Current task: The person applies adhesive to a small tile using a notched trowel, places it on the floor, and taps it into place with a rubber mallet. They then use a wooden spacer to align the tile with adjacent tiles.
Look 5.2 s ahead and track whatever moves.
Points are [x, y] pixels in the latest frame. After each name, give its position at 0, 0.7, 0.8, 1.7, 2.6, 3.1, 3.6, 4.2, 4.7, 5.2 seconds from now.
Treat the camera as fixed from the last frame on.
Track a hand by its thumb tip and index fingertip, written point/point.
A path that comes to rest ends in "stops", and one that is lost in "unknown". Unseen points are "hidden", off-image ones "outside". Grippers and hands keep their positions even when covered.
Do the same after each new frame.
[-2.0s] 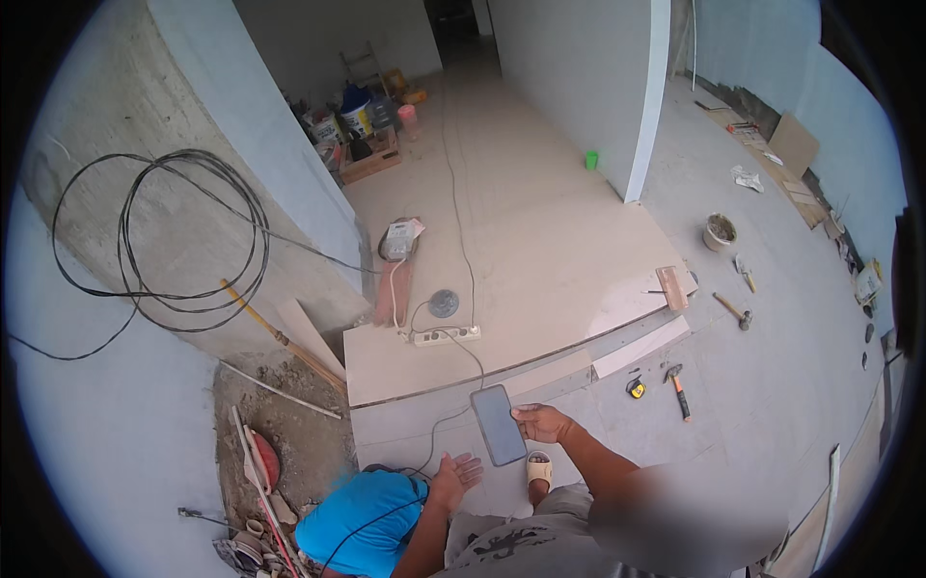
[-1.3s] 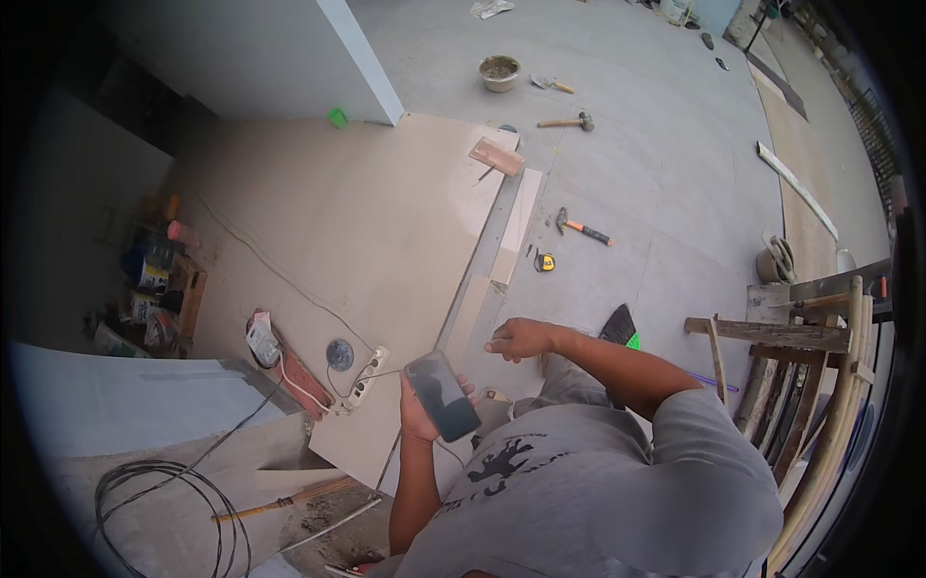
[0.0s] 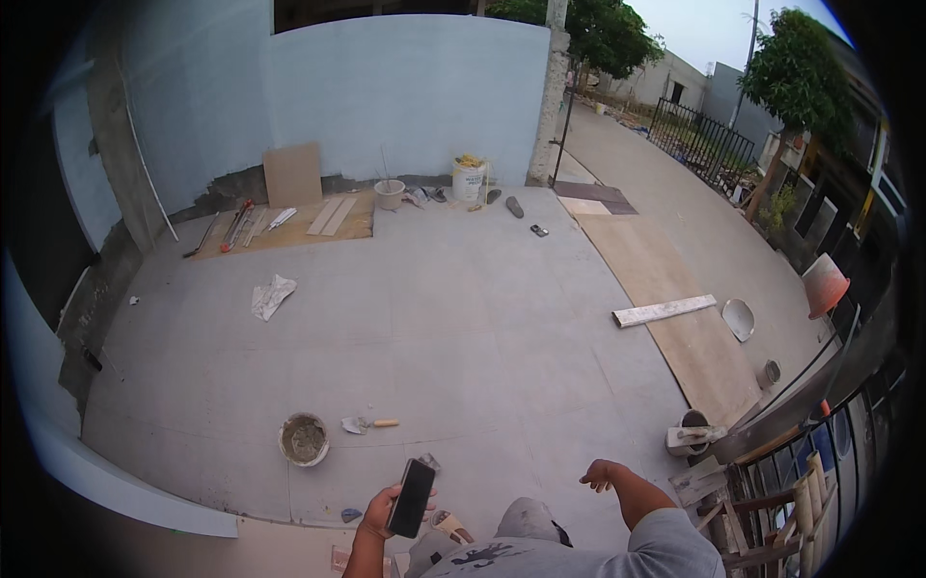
black smartphone: [412, 497] [340, 309] [322, 303] [190, 230] [126, 232] [106, 237] [94, 246] [74, 279] stops
left hand: [395, 489]/[424, 485] [348, 342]/[364, 332] [333, 335]/[348, 325] [198, 265]/[209, 261] [133, 267]/[148, 257] [114, 271]/[122, 257] [109, 299]/[111, 304] [121, 300]/[128, 301] [129, 268]/[136, 267] [138, 288]/[144, 289]
right hand: [577, 482]/[583, 486] [467, 341]/[471, 344] [441, 305]/[443, 308] [304, 268]/[310, 273] [145, 244]/[135, 251] [123, 247]/[116, 253] [107, 254]/[108, 256] [88, 289]/[85, 288] [88, 294]/[82, 293] [94, 310]/[95, 314]

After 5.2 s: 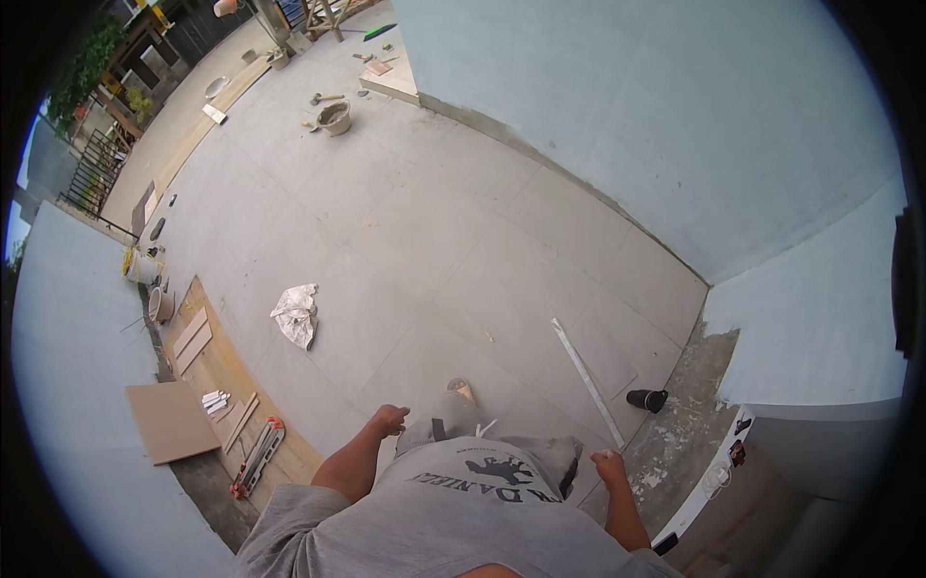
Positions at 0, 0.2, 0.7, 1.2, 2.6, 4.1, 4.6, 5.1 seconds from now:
left hand: [411, 413]/[406, 418] [415, 338]/[415, 344] [365, 359]/[372, 369] [349, 278]/[351, 286] [233, 137]/[235, 147] [303, 42]/[304, 47] [326, 30]/[328, 34] [339, 7]/[339, 10]
right hand: [590, 455]/[595, 455] [551, 382]/[549, 391] [503, 230]/[503, 233] [414, 154]/[418, 161] [316, 102]/[318, 105] [305, 52]/[307, 57] [337, 55]/[337, 58] [366, 27]/[367, 30]

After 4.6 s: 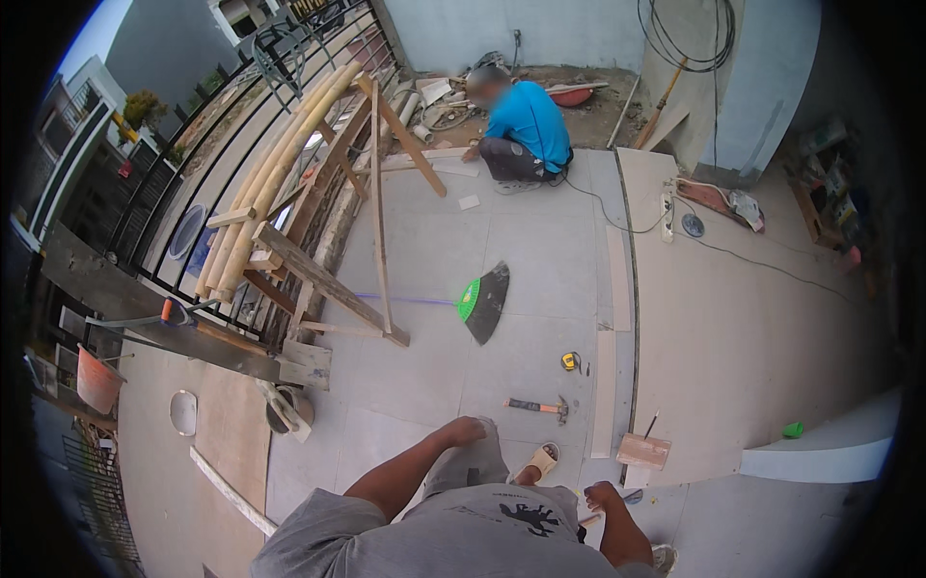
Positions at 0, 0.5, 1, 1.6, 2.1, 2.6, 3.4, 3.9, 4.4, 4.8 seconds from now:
small square beige tile: [469, 202] [469, 202] [469, 202] [466, 201] [468, 220] [551, 245] [458, 491] [478, 490] [480, 489] [491, 473]
left hand: [484, 439]/[480, 434] [418, 317]/[412, 316] [339, 162]/[322, 153] [277, 183]/[255, 184] [286, 176]/[264, 169] [341, 181]/[320, 174] [415, 370]/[430, 362] [449, 424]/[449, 412] [473, 445]/[473, 426] [486, 435]/[484, 415]
right hand: [580, 493]/[583, 497] [541, 361]/[546, 364] [508, 257]/[515, 261] [482, 216]/[481, 215] [481, 233]/[482, 233] [563, 264]/[570, 267] [450, 495]/[451, 504] [470, 494]/[461, 488] [472, 490]/[466, 487] [485, 477]/[475, 478]

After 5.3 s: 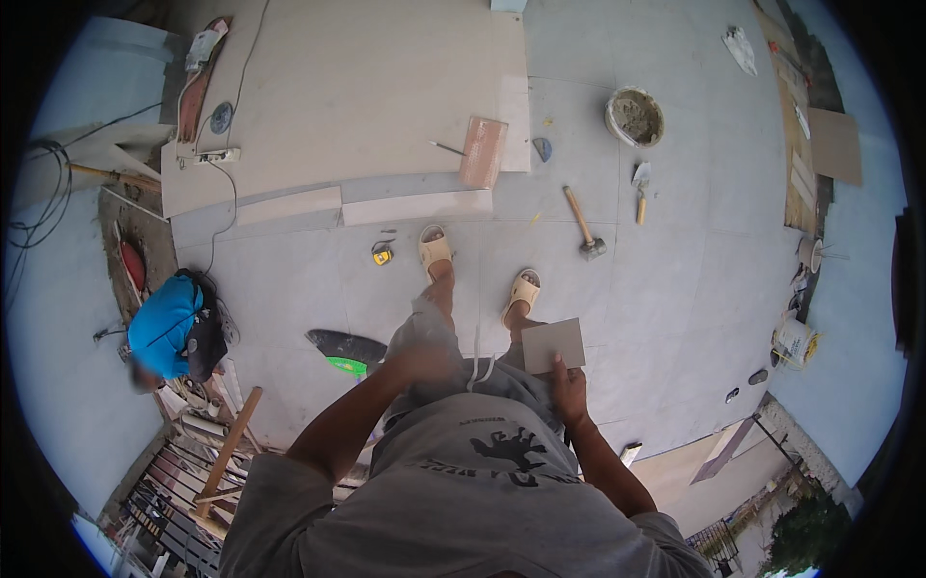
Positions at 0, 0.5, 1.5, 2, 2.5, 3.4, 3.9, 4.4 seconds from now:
small square beige tile: [553, 345] [601, 331] [557, 264] [529, 222] stops
black and white marker pen: [447, 147] [447, 147] [447, 147] [443, 141] [479, 168] [476, 157] [500, 166] [499, 175]
left hand: [462, 371]/[443, 367] [527, 382]/[510, 384] [470, 237]/[462, 234] [436, 146]/[432, 141] [477, 162]/[475, 162] [486, 163]/[484, 163] [472, 178]/[479, 169] [480, 184]/[486, 177]
right hand: [557, 356]/[551, 357] [608, 338]/[596, 341] [562, 270]/[565, 279] [533, 223]/[545, 226] [521, 191]/[523, 195] [505, 187]/[507, 188] [520, 180]/[526, 177] [512, 188]/[518, 186]

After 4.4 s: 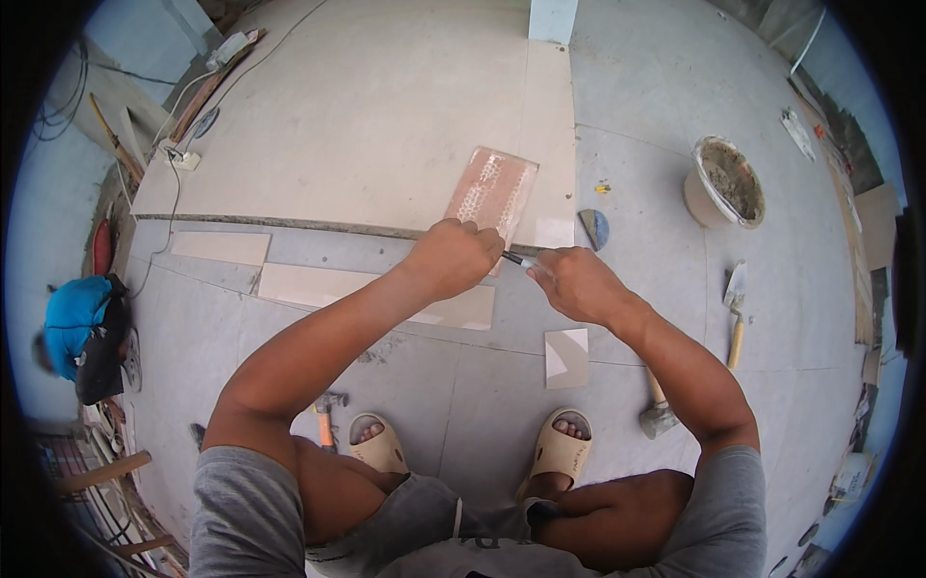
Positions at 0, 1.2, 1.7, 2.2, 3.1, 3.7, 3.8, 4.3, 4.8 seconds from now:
rectangular tile with reddish back: [492, 199] [494, 213] [493, 285] [435, 287] [521, 330] [537, 336] [529, 348] [465, 366] [472, 398]
black and white marker pen: [515, 259] [393, 149] stops
white bucket of mortar: [725, 184] [725, 184] [725, 184] [725, 185] [715, 229] stops
trowel with wooden handle: [736, 312] [736, 312] [736, 312] [742, 310] [751, 307] [735, 329] [740, 328] [772, 321] [726, 212]
left hand: [471, 257]/[486, 246] [442, 236]/[439, 245] [429, 280]/[451, 262] [345, 288]/[393, 264] [457, 295]/[495, 303] [501, 316]/[514, 319] [507, 330]/[508, 331] [460, 360]/[455, 361] [459, 400]/[443, 390]
right hand: [534, 272]/[547, 271] [510, 264]/[502, 273] [568, 286]/[549, 291] [728, 204]/[722, 208] [746, 335]/[751, 333] [736, 325]/[745, 321] [735, 329]/[743, 328] [761, 322]/[758, 333] [712, 243]/[716, 244]

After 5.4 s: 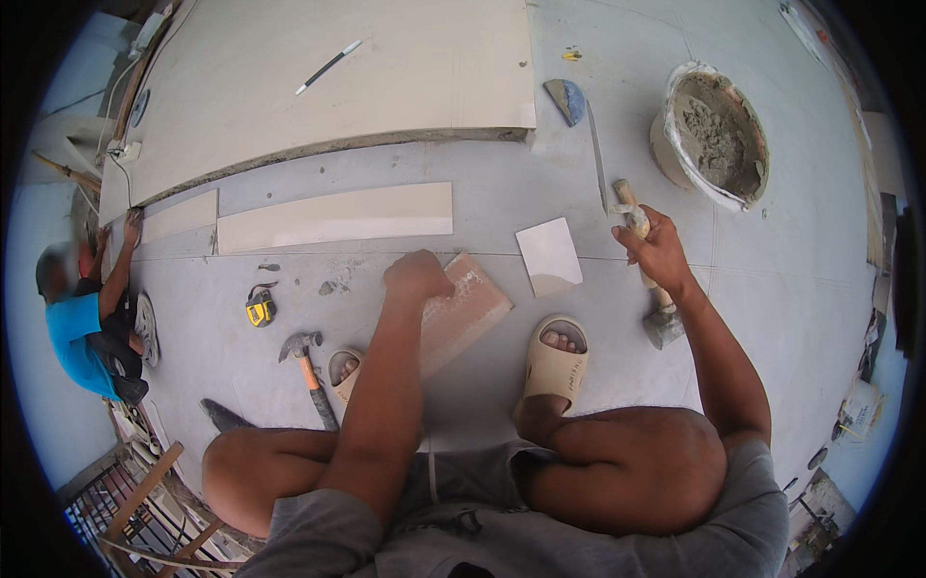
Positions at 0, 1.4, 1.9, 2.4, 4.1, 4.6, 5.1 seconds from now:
small square beige tile: [548, 257] [543, 204] [518, 196] [536, 210] [496, 159] [485, 140] [479, 139]
rectangular tile with reddish back: [460, 312] [442, 316] stops
trowel with wooden handle: [611, 188] [571, 165] [580, 158] [595, 151] [644, 162] stops
left hand: [454, 295]/[431, 278] [566, 233]/[509, 194] [560, 210]/[482, 170] [559, 216]/[510, 180] [480, 149]/[481, 146] [496, 138]/[466, 141] [486, 140]/[452, 149]
right hand: [616, 231]/[621, 229] [571, 215]/[580, 209] [572, 202]/[580, 201] [580, 189]/[590, 191] [614, 199]/[622, 198] [618, 199]/[626, 204] [616, 203]/[623, 206]

